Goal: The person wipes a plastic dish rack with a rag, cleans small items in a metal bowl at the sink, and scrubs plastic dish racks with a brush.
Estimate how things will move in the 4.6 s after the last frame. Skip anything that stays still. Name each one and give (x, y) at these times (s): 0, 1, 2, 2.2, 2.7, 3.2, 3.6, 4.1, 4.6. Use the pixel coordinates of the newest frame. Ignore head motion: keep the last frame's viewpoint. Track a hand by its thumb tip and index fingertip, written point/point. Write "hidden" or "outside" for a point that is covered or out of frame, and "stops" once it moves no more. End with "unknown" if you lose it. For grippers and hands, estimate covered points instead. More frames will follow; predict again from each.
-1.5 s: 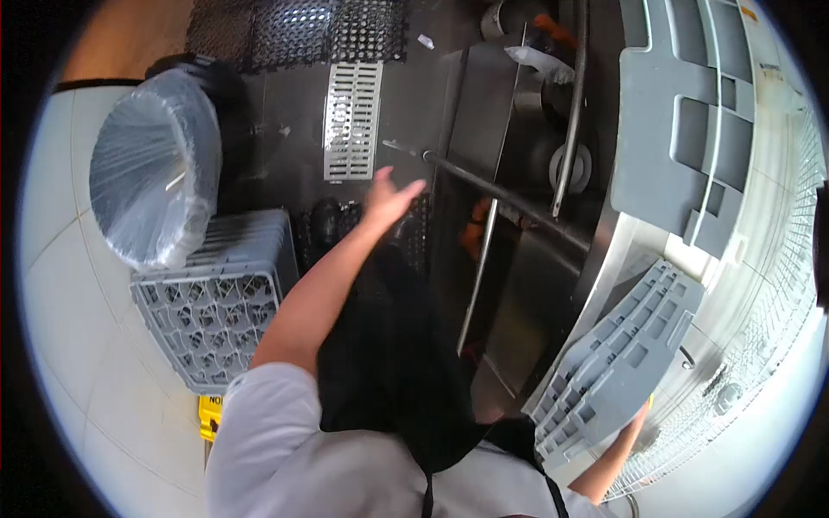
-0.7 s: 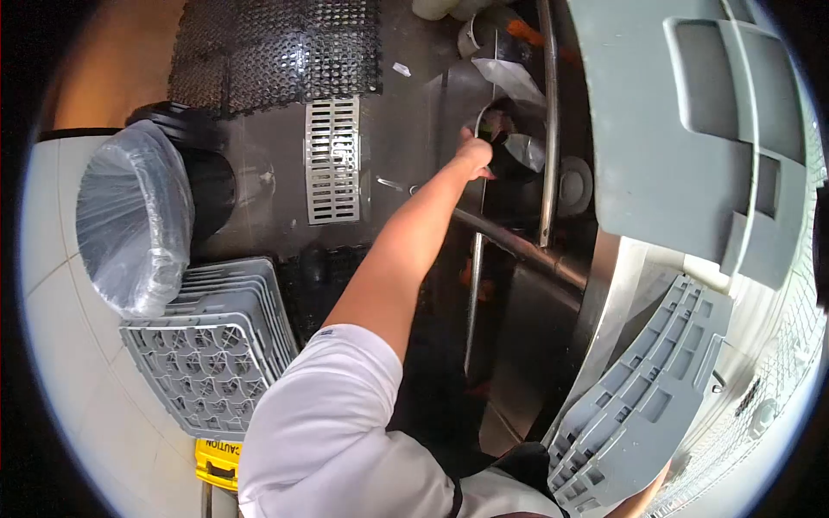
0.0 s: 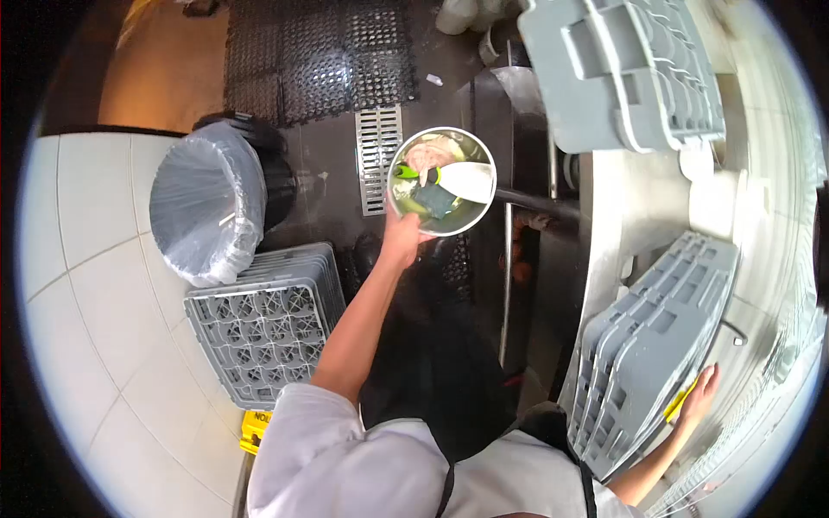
metal bowl with cleaning tools: (442, 181) (702, 249) (691, 192) stops
yellow scrub brush: (679, 401) (679, 401) (700, 230) (663, 202) (719, 213) (720, 346) (726, 321) stops
left hand: (418, 216)/(402, 188) (669, 268)/(660, 258) (492, 315)/(483, 300) (413, 312)/(405, 298) (545, 278)/(535, 253) (724, 375)/(739, 339) (694, 356)/(723, 305) (694, 345)/(724, 305) (693, 345)/(723, 303)
right hand: (708, 370)/(715, 364) (672, 447)/(684, 439) (708, 256)/(713, 231) (674, 228)/(673, 203) (723, 241)/(731, 214) (719, 352)/(724, 352) (720, 334)/(722, 336) stops

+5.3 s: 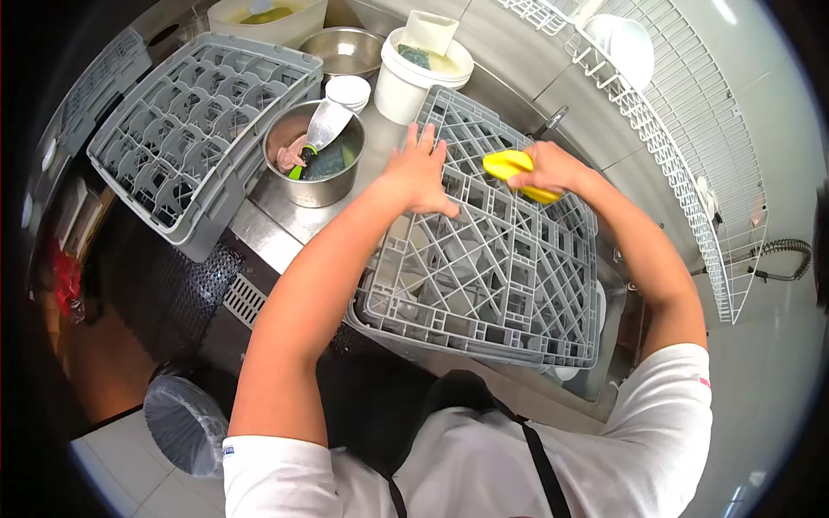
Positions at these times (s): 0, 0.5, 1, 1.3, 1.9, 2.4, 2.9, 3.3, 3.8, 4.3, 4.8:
yellow scrub brush: (519, 175) (512, 177) (498, 173) (526, 178) (456, 169) (480, 169) (487, 142) (498, 147) (509, 179) (329, 118) (312, 168)
gray plastic dish rack: (484, 236) (484, 236) (484, 236) (477, 239) (466, 228) (466, 230) (464, 225) (463, 229) (464, 229) (452, 243) (442, 216)
left hand: (451, 212)/(438, 141) (444, 218)/(438, 151) (438, 226)/(416, 178) (411, 209)/(395, 160) (412, 207)/(409, 152) (412, 208)/(410, 160) (418, 216)/(414, 164) (424, 219)/(417, 168) (424, 221)/(418, 169) (432, 215)/(425, 163) (429, 205)/(430, 161)
right hand: (511, 186)/(525, 171) (515, 196)/(526, 178) (493, 190)/(510, 173) (514, 193)/(526, 178) (464, 192)/(475, 175) (470, 182)/(482, 167) (477, 153)/(497, 143) (489, 156)/(506, 143) (496, 189)/(513, 176) (340, 134)/(342, 103) (321, 176)/(316, 165)

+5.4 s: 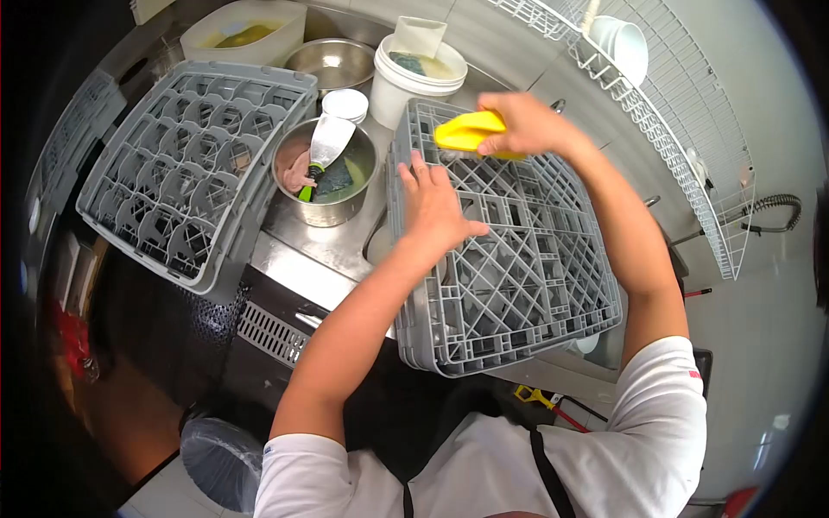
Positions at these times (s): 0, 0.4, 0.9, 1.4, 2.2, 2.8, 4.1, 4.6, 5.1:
yellow scrub brush: (477, 133) (483, 165) (508, 178) (480, 161) (511, 200) (515, 210) (542, 221) (537, 214) (557, 232)
gray plastic dish rack: (505, 236) (505, 236) (508, 237) (499, 247) (502, 244) (502, 242) (504, 246) (496, 251) (515, 253)
left hand: (481, 226)/(433, 160) (478, 231)/(438, 160) (475, 233)/(449, 184) (476, 231)/(448, 185) (474, 232)/(448, 182) (472, 235)/(442, 185) (474, 234)/(444, 183) (472, 237)/(442, 182) (471, 240)/(441, 191)
right hand: (480, 151)/(482, 119) (481, 181)/(487, 158) (507, 195)/(502, 169) (483, 183)/(488, 158) (512, 216)/(519, 195) (523, 230)/(522, 207) (538, 239)/(544, 216) (531, 233)/(545, 214) (560, 253)/(559, 229)

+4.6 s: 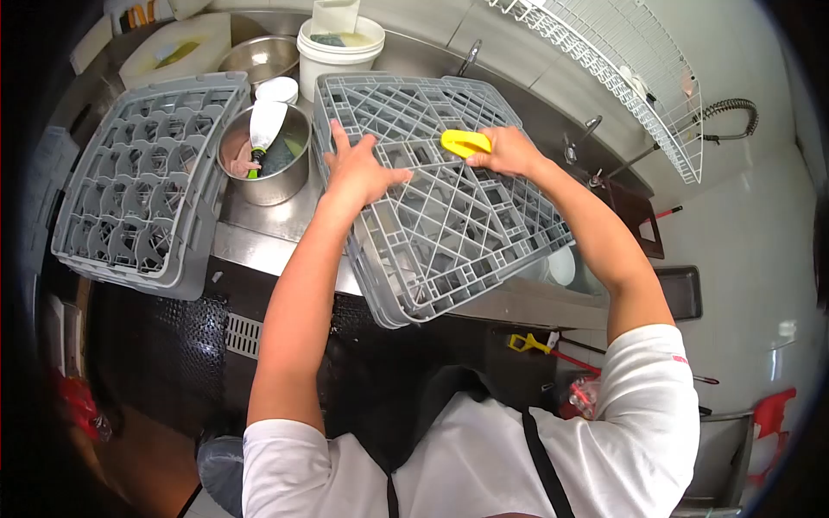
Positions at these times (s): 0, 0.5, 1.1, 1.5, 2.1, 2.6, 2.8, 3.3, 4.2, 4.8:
yellow scrub brush: (471, 146) (495, 159) (479, 126) (476, 130) (469, 131) (448, 146) (477, 152) (473, 150) (453, 166) (354, 204)
gray plastic dish rack: (440, 192) (460, 191) (464, 191) (466, 191) (465, 186) (481, 198) (481, 198) (476, 190) (471, 186) (456, 183)
right hand: (468, 164)/(480, 146) (502, 179)/(497, 157) (480, 142)/(472, 121) (480, 146)/(474, 126) (466, 149)/(459, 127) (458, 162)/(450, 121) (507, 157)/(503, 121) (536, 208)/(531, 180) stops

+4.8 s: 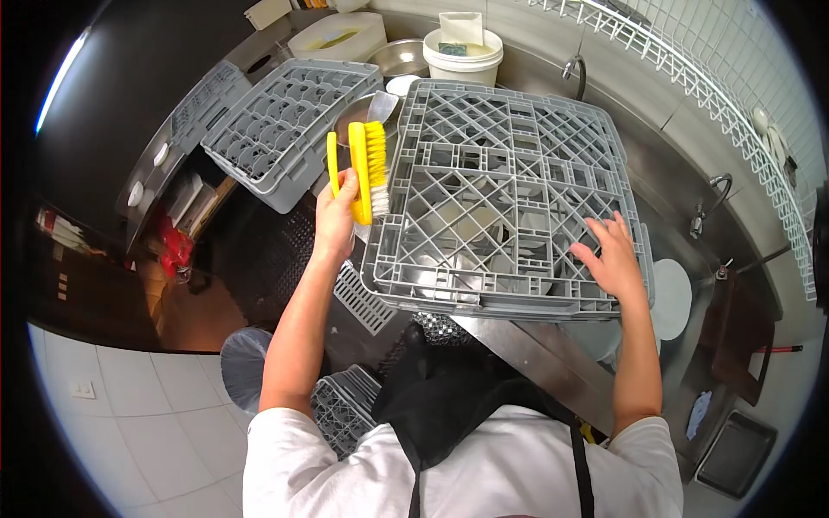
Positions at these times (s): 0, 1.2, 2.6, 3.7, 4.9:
yellow scrub brush: (360, 171) (366, 179) (560, 466) (514, 423) (530, 405)
gray plastic dish rack: (508, 197) (500, 218) (488, 306) (415, 322) (437, 319)
left hand: (348, 172)/(362, 172) (350, 187)/(372, 175) (563, 470)/(531, 469) (522, 419)/(514, 415) (537, 404)/(528, 396)
right hand: (573, 249)/(589, 221) (645, 206)/(614, 218) (521, 153)/(471, 167) (408, 197)/(377, 192) (447, 186)/(437, 190)

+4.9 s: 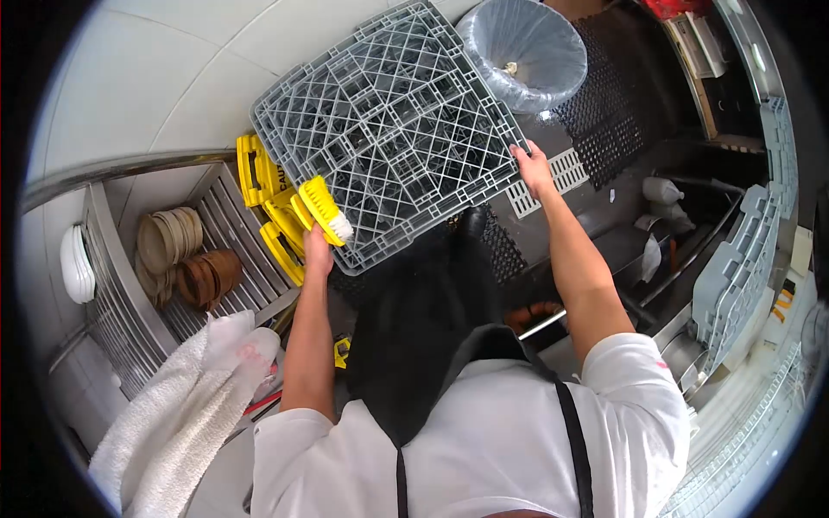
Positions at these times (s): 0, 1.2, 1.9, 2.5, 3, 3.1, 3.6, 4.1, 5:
metal bowl with cleaning tools: (685, 374) (685, 374) (685, 374) (680, 382) (669, 335) (652, 311) (550, 276) (623, 446) (595, 452)
yellow scrub brush: (321, 212) (597, 371) (685, 374) (670, 392) (650, 339) (635, 311) (532, 306) (605, 463) (586, 458)
gray plastic dish rack: (391, 136) (420, 174) (420, 174) (420, 174) (420, 174) (420, 174) (420, 174) (420, 174) hidden
left hand: (321, 217)/(329, 212) (593, 368)/(621, 358) (669, 409)/(671, 378) (672, 389)/(676, 358) (647, 354)/(655, 304) (625, 335)/(632, 290) (513, 313)/(530, 292) (602, 463)/(608, 453) (591, 457)/(598, 447)
right hand: (512, 147)/(512, 142) (578, 389)/(604, 385) (683, 375)/(686, 369) (663, 406)/(672, 390) (656, 353)/(657, 347) (646, 320)/(646, 313) (589, 395)/(612, 397) (615, 494)/(613, 503) (598, 492)/(593, 488)

